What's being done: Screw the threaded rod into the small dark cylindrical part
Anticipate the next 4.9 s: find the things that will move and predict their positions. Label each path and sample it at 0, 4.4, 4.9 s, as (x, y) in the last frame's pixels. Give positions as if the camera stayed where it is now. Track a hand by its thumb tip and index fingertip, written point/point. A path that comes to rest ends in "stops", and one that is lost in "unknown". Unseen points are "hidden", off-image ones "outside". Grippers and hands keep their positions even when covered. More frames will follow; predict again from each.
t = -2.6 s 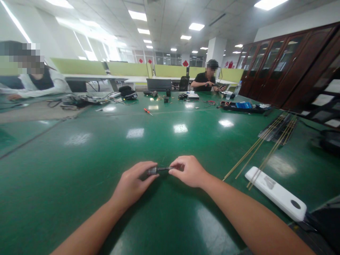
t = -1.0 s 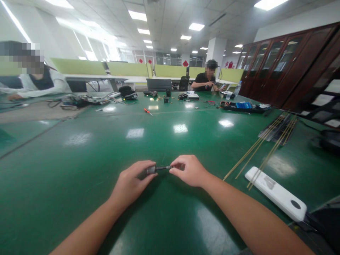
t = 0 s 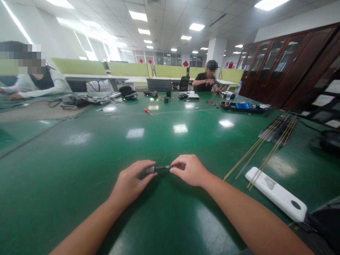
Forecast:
right hand: (171, 171)/(171, 169) (166, 188)/(164, 183) (175, 174)/(173, 165)

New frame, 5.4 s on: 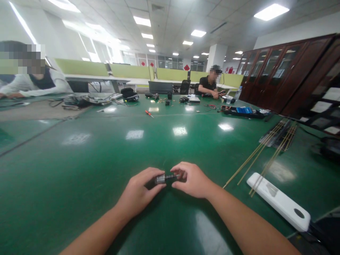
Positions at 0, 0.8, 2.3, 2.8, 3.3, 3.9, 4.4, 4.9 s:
right hand: (174, 186)/(170, 174) (171, 182)/(169, 180) (173, 180)/(171, 178) (173, 179)/(171, 177) (174, 178)/(172, 177) stops

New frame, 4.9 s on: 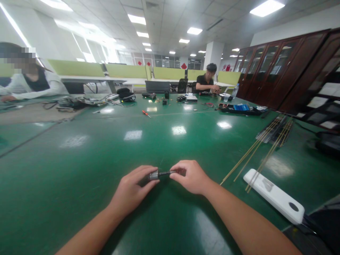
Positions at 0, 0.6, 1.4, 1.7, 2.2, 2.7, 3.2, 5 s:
small dark reddish rod piece: (178, 171) (179, 171) (180, 171) (180, 170) (180, 170) (180, 169) (181, 168) (172, 184)
right hand: (171, 176)/(170, 174) (172, 176)/(170, 174) (172, 175)/(170, 173) (173, 175)/(171, 173) (173, 174)/(171, 172) (174, 174)/(172, 172) (174, 169)/(173, 171) (172, 192)/(167, 184)

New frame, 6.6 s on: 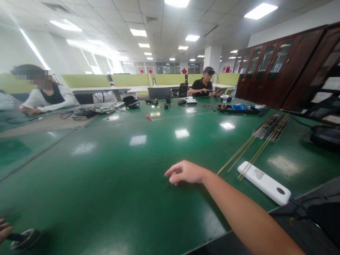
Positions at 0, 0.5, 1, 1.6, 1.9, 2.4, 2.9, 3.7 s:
dark cylindrical part with threaded shaft: (25, 239) (75, 193) (101, 168) (157, 172) stops
right hand: (169, 184)/(165, 177) (169, 184)/(164, 178) (169, 179)/(166, 173) (169, 176)/(165, 162) (168, 177)/(166, 168) (167, 177)/(165, 173) stops

